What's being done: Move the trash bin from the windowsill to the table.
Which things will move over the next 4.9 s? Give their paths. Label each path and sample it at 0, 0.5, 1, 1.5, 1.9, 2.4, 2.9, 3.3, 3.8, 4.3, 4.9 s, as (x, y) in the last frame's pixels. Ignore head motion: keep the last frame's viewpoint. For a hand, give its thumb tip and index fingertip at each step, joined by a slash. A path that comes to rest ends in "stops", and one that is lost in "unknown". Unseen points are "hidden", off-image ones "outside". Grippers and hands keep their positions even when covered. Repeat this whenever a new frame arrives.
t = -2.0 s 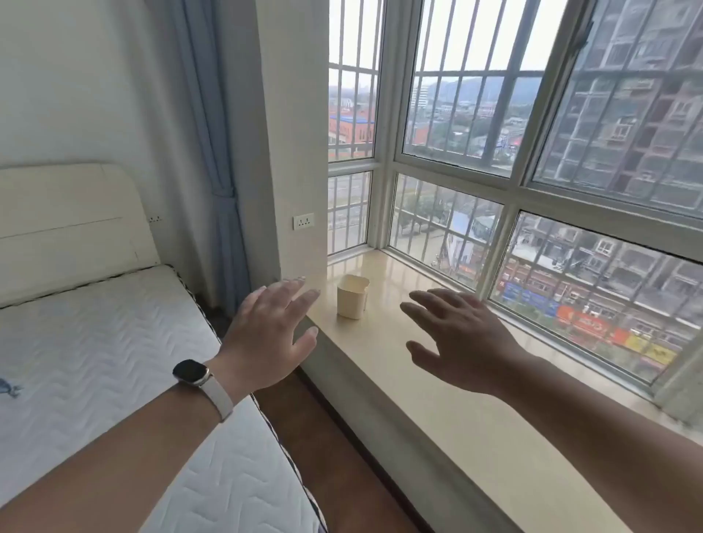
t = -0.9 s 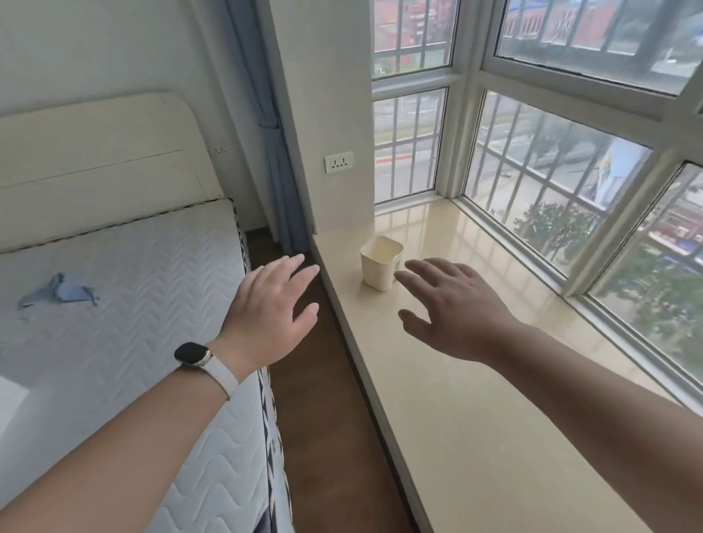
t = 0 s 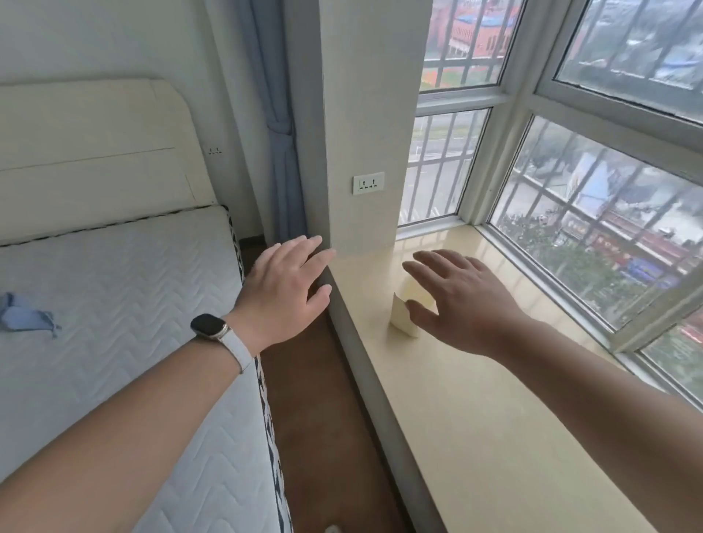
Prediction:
small cream plastic trash bin: (408, 308) (408, 308) (408, 308) (408, 308) (408, 308) (419, 307) (421, 310) (437, 294) (481, 295) (575, 402) outside
left hand: (324, 286)/(326, 254) (322, 252)/(324, 227) (368, 231)/(372, 215) (405, 247)/(409, 236) (413, 268)/(414, 259) (405, 292)/(411, 275) (409, 288)/(420, 275) (415, 271)/(436, 255) (449, 267)/(481, 253) (529, 354)/(592, 342) outside
right hand: (410, 303)/(411, 270) (377, 258)/(383, 239) (400, 240)/(404, 229) (437, 252)/(442, 241) (441, 284)/(449, 277) (429, 295)/(443, 299) (418, 300)/(438, 299) (428, 281)/(450, 281) (462, 281)/(496, 279) (541, 387)/(602, 411) outside

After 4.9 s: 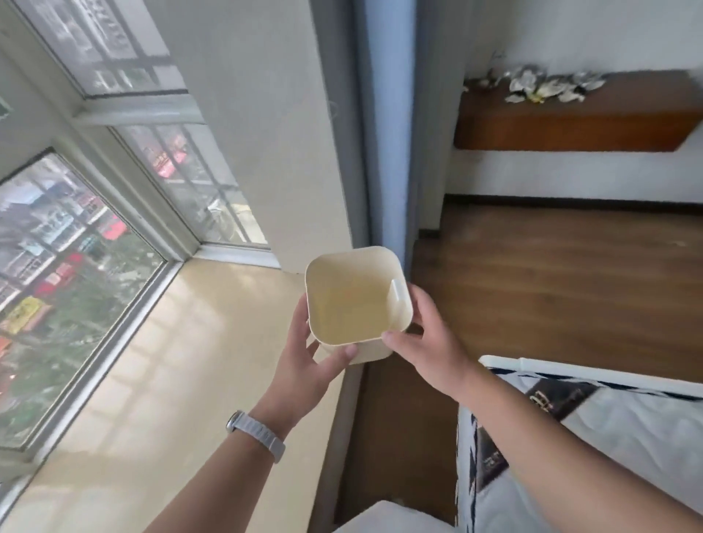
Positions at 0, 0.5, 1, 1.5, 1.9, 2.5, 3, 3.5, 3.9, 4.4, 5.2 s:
small cream plastic trash bin: (357, 302) (443, 266) (459, 187) (473, 175) (517, 139) (597, 121) (631, 88) (649, 77) outside outside outside
left hand: (359, 343)/(324, 285) (439, 274)/(427, 228) (443, 173)/(438, 143) (464, 149)/(454, 131) (524, 108)/(509, 97) (594, 94)/(593, 73) (619, 59)/(621, 45) (636, 49)/(640, 37) outside/(702, 27) outside outside
right hand: (382, 332)/(390, 284) (468, 275)/(479, 243) (467, 175)/(485, 154) (489, 160)/(502, 148) (544, 114)/(554, 106) (623, 95)/(642, 86) (647, 59)/(668, 52) (665, 50)/(684, 42) outside outside outside

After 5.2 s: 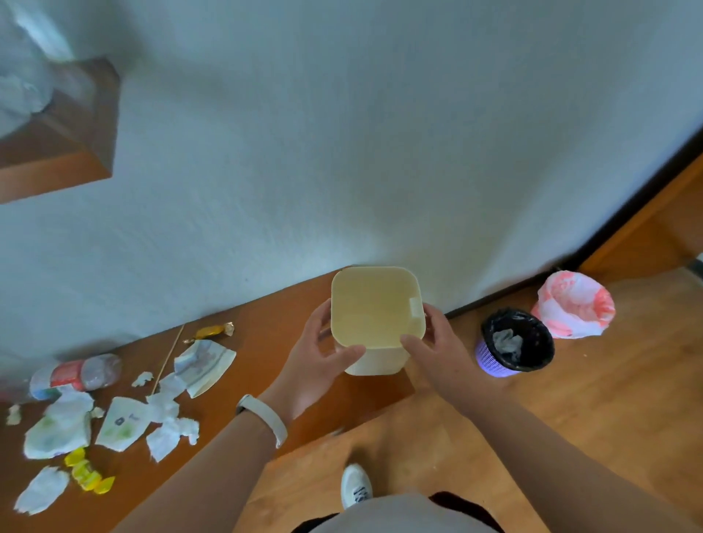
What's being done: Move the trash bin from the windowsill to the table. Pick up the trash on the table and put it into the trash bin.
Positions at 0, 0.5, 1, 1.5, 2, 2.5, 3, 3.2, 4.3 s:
small cream plastic trash bin: (377, 316) (344, 285) (328, 281) stops
left hand: (369, 343)/(340, 296) (347, 299)/(311, 270) (340, 286)/(306, 263) (330, 284)/(299, 264) (319, 281)/(297, 267) (292, 330)/(273, 313) (224, 453)/(196, 431) outside/(141, 507) outside
right hand: (403, 334)/(412, 302) (368, 283)/(371, 255) (359, 277)/(357, 250) (348, 278)/(347, 253) (353, 267)/(350, 252) (341, 271)/(329, 259) (280, 381)/(258, 365) (224, 466)/(203, 437) outside

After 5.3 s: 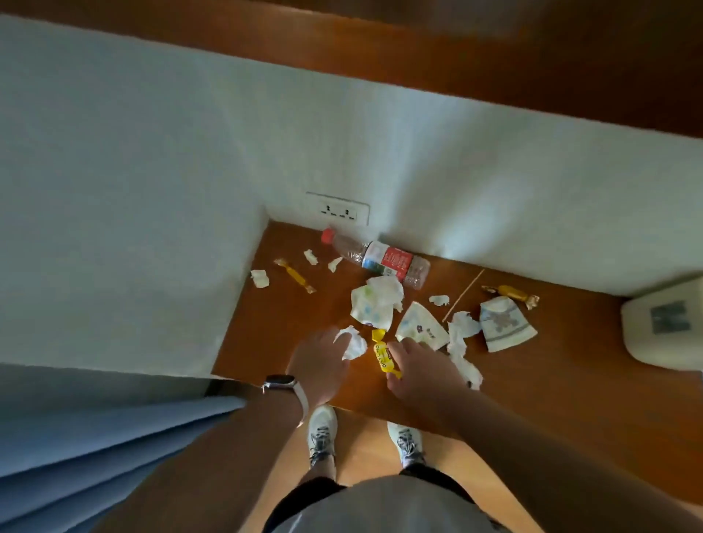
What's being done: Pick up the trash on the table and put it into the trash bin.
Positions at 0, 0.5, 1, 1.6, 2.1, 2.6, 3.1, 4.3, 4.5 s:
crumpled white tissue: (353, 343) (350, 349) (388, 349) (530, 388) outside outside outside hidden hidden
bright yellow candy wrapper: (383, 353) (376, 348) (424, 369) (597, 429) outside outside outside outside outside
left hand: (348, 353)/(350, 331) (341, 347)/(346, 340) (380, 339)/(382, 340) (524, 383)/(529, 376) outside outside outside outside outside
right hand: (386, 369)/(389, 341) (375, 361)/(382, 351) (414, 379)/(426, 366) (582, 436)/(594, 426) outside outside outside outside outside

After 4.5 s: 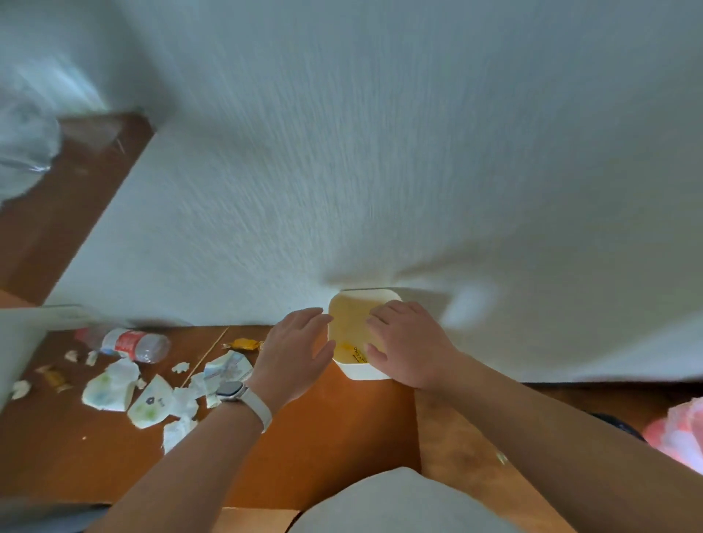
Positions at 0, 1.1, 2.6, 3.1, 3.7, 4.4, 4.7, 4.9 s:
flattened paper cup with blue-green print: (108, 391) (108, 391) (108, 391) (108, 391) (108, 391) (99, 404) (80, 392) (72, 382)
flattened paper cup with black flower logo: (153, 402) (153, 402) (153, 402) (153, 402) (153, 402) (144, 401) (131, 404) (124, 403)
crumpled white tissue: (123, 371) (123, 371) (123, 371) (123, 371) (123, 371) (124, 394) (112, 392) (109, 397)
left hand: (332, 342)/(330, 318) outside/(57, 504) outside (51, 422)/(58, 406) (87, 386)/(94, 370) (93, 410)/(101, 398) (78, 400)/(70, 401) (67, 391)/(55, 395)
right hand: (369, 344)/(378, 337) (122, 523)/(134, 472) (63, 476)/(85, 441) (117, 428)/(136, 400) (139, 408)/(162, 411) (128, 404)/(166, 398) (122, 414)/(135, 406) (117, 412)/(126, 407)

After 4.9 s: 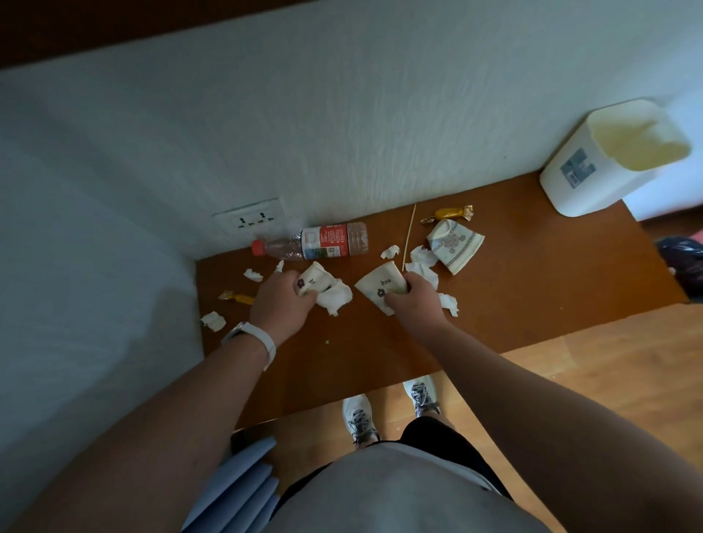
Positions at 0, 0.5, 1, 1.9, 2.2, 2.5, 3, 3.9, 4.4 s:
flattened paper cup with blue-green print: (314, 280) (353, 263) (518, 257) outside outside outside (658, 111) hidden hidden
flattened paper cup with black flower logo: (382, 286) (431, 269) (592, 254) outside outside outside (694, 131) (611, 159) (607, 158)
left hand: (314, 291)/(305, 297) (353, 268)/(349, 261) (526, 260)/(515, 249) outside outside outside (660, 107)/(653, 116) (643, 118)/(644, 101) (656, 116)/(642, 107)
right hand: (387, 294)/(391, 287) (437, 285)/(439, 278) (611, 272)/(619, 263) outside outside outside outside (683, 132)/(675, 137) outside/(678, 109)

